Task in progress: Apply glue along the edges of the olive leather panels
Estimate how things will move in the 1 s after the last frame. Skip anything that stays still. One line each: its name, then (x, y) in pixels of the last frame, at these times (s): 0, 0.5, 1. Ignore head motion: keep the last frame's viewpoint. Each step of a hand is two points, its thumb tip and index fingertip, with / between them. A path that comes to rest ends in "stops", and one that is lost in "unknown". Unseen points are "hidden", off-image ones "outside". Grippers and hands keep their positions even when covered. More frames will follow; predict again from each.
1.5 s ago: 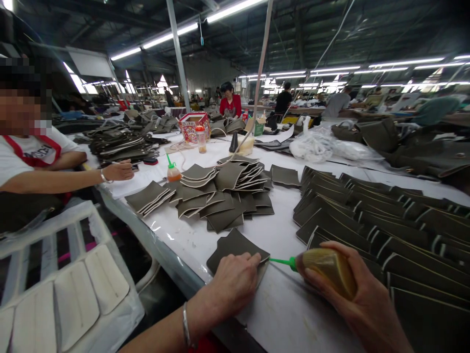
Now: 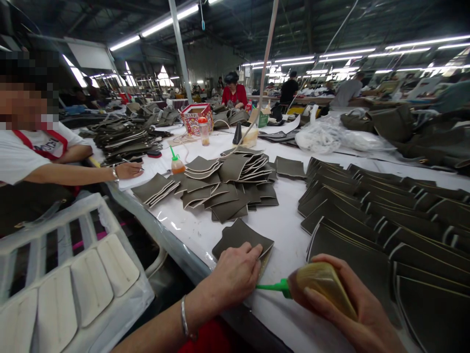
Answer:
glue squeeze bottle with green nozzle: (320, 290) (326, 277) (331, 263)
right hand: (310, 281)/(316, 261) (315, 272)/(323, 255) (319, 261)/(330, 243)

